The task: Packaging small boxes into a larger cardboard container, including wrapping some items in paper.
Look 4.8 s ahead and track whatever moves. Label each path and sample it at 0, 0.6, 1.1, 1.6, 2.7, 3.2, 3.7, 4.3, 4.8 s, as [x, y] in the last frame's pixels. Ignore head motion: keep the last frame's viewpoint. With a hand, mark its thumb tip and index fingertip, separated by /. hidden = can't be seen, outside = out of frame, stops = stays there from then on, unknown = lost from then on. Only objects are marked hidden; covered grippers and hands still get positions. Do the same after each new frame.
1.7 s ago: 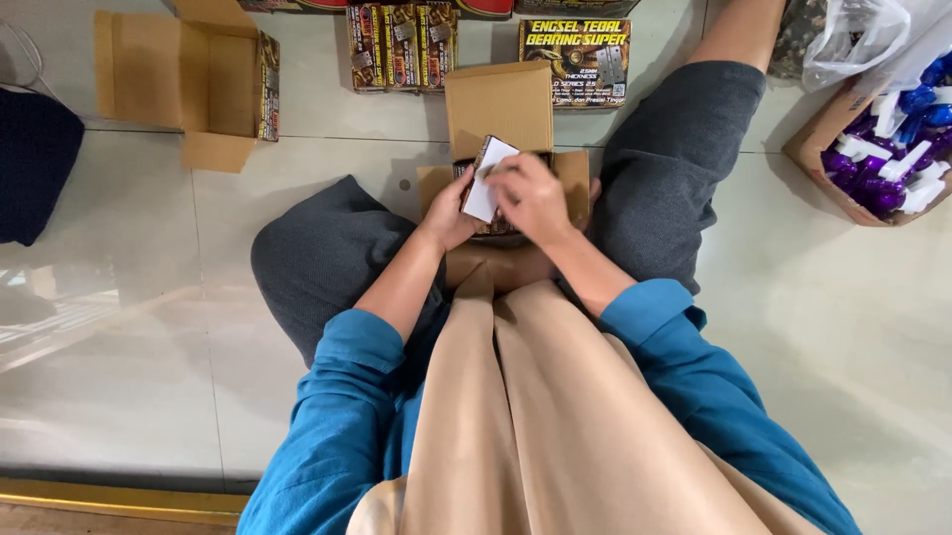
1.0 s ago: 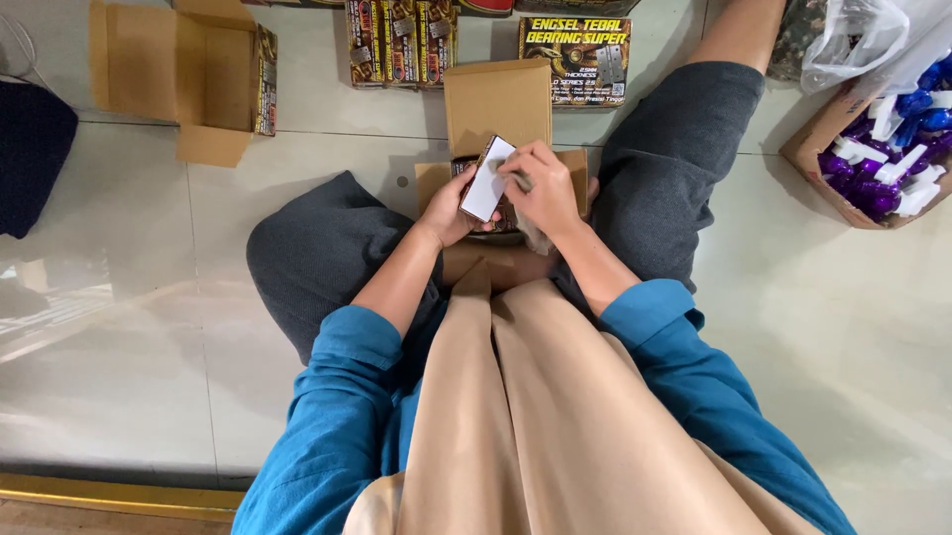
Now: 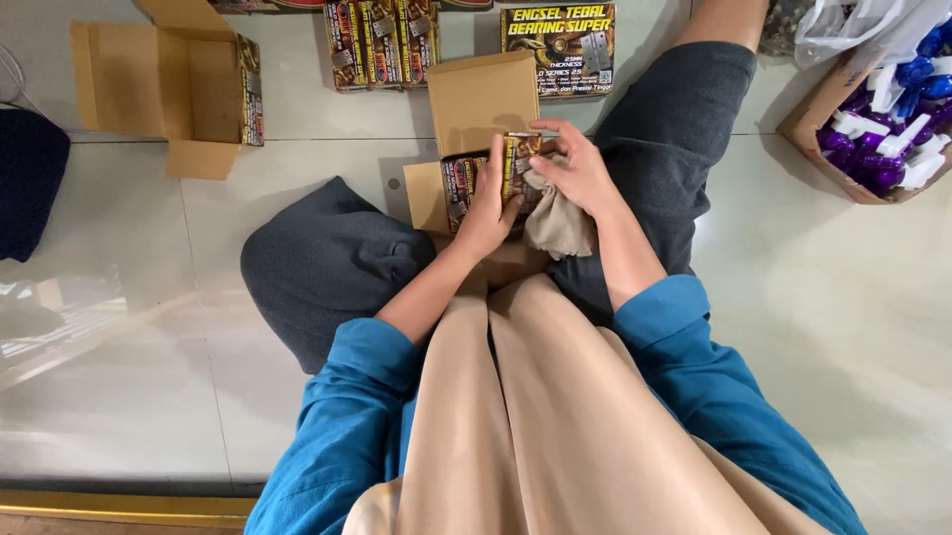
beige cloth: [558, 220] [564, 217] [560, 220] [551, 225] [553, 220] [572, 240] [571, 262] [556, 255] [565, 251]
printed Engsel Tebal cardboard box: [489, 190] [489, 190] [489, 190] [491, 189] [496, 191] [495, 192] [496, 187] [487, 162] [486, 160]
left hand: [519, 191]/[500, 131] [518, 154]/[519, 141] [510, 169]/[514, 155] [522, 206]/[524, 175] [458, 173]/[454, 161] [451, 203]/[459, 153] [464, 232]/[498, 173] [462, 208]/[456, 207] [452, 207]/[462, 197]
right hand: [530, 162]/[532, 122] [538, 165]/[535, 141] [537, 164]/[534, 148] [535, 161]/[540, 146] [539, 168]/[516, 144] [529, 203]/[531, 135] [540, 227]/[539, 193] [538, 195]/[536, 193] [547, 191]/[543, 189]

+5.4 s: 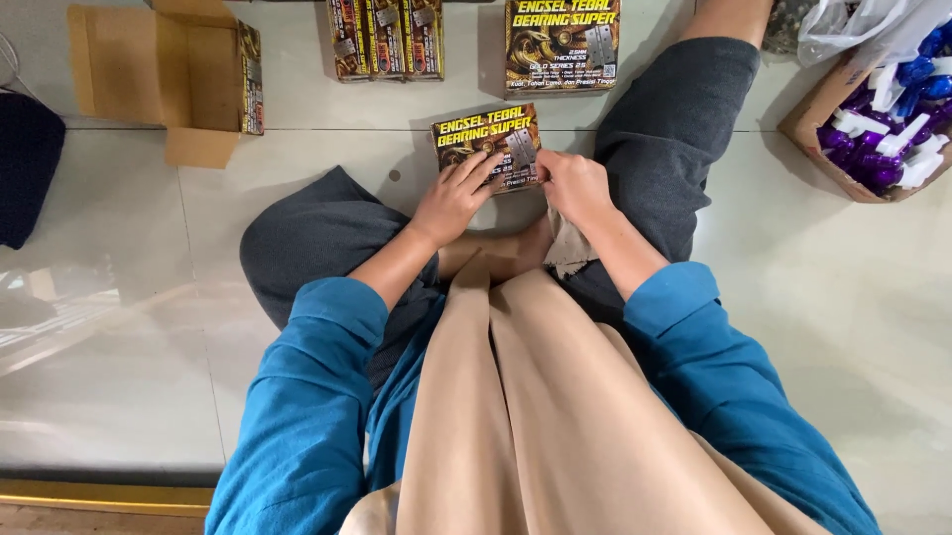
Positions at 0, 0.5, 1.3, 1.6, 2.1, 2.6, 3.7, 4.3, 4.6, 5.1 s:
beige cloth: [567, 247] [564, 245] [557, 234] [564, 236] [585, 162] [587, 131] [566, 167] [607, 146] [648, 59] [626, 64]
printed Engsel Tebal cardboard box: [488, 150] [488, 149] [487, 154] [492, 147] [568, 43] [581, 15] [577, 53] [638, 12] outside outside
printed Engsel Tebal cardboard box: [561, 42] [561, 42] [561, 42] [561, 42] hidden hidden [542, 51] [590, 8] outside outside
left hand: [486, 190]/[501, 177] [488, 193]/[506, 179] [487, 188]/[439, 164] [470, 189]/[435, 148] [525, 77]/[498, 52] [536, 31]/[507, 2] [537, 46]/[507, 25] [601, 35]/outside outside outside
right hand: [548, 185]/[548, 178] [550, 184]/[548, 178] [523, 176]/[540, 155] [530, 172]/[545, 142] [609, 74]/[625, 44] [663, 23]/[630, 34] [618, 81]/[599, 82] [701, 32]/[677, 23] outside outside

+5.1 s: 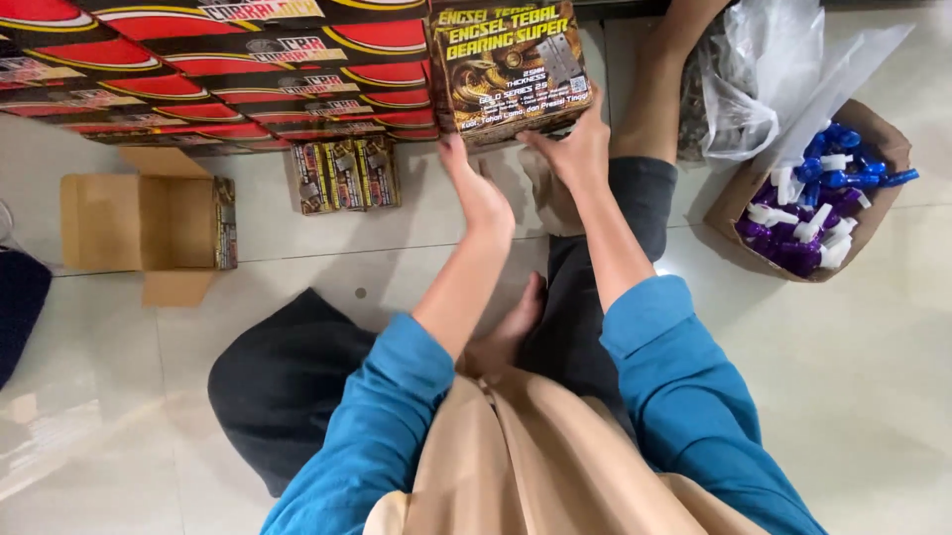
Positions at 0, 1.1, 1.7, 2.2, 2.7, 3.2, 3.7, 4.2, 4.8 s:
beige cloth: [552, 196] [564, 137] [552, 133] [545, 128] [547, 178] [550, 285] [539, 309] [551, 333] [510, 339]
printed Engsel Tebal cardboard box: [513, 64] [501, 16] [501, 16] [501, 16] [501, 16] hidden hidden hidden hidden
printed Engsel Tebal cardboard box: [509, 119] [500, 66] [500, 66] [500, 66] [500, 66] hidden hidden hidden hidden
open empty cardboard box: [180, 221] [180, 221] [180, 221] [180, 221] [180, 221] [180, 221] [159, 257] [453, 282] [460, 280]
left hand: [454, 138]/[436, 140] [574, 126]/[507, 89] [557, 134]/[499, 81] [503, 133]/[512, 58] [479, 133]/[489, 72] [268, 260]/[212, 230] [224, 272]/[222, 279] [440, 323]/[442, 323] [327, 206]/[289, 196]
right hand: [519, 130]/[586, 77] [549, 84]/[547, 57] [543, 70]/[545, 51] [554, 75]/[556, 16] [548, 108]/[560, 73] [547, 233]/[527, 224] [515, 291]/[498, 276] [538, 323]/[522, 295] [477, 330]/[471, 315]

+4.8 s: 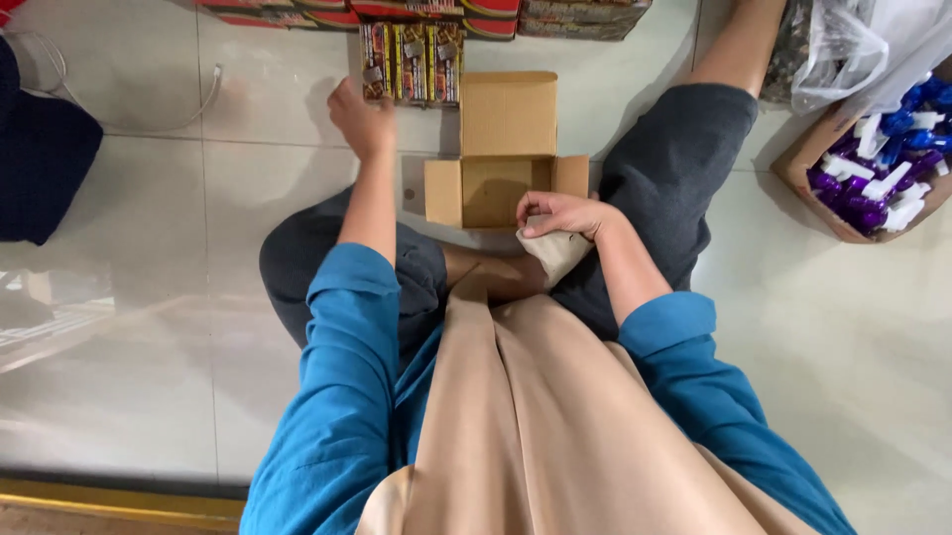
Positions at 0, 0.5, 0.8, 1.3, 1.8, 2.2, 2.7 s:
beige cloth: [555, 250] [550, 243] [550, 246] [551, 246] [547, 208] [506, 216] [501, 224]
small printed hinge box: [376, 61] [377, 62] [372, 58] [365, 85] [506, 223] [505, 239] [494, 212]
left hand: [384, 93]/[347, 77] [398, 88]/[368, 86] [389, 89]/[357, 85] [367, 95]/[352, 98] [511, 236]/[503, 196] [499, 202]/[524, 213] [478, 197]/[510, 208]
right hand: [524, 236]/[518, 222] [515, 228]/[510, 212] [515, 228]/[511, 211] [548, 247]/[536, 207] [547, 198]/[535, 167] [501, 225]/[494, 192] [483, 262]/[465, 225]

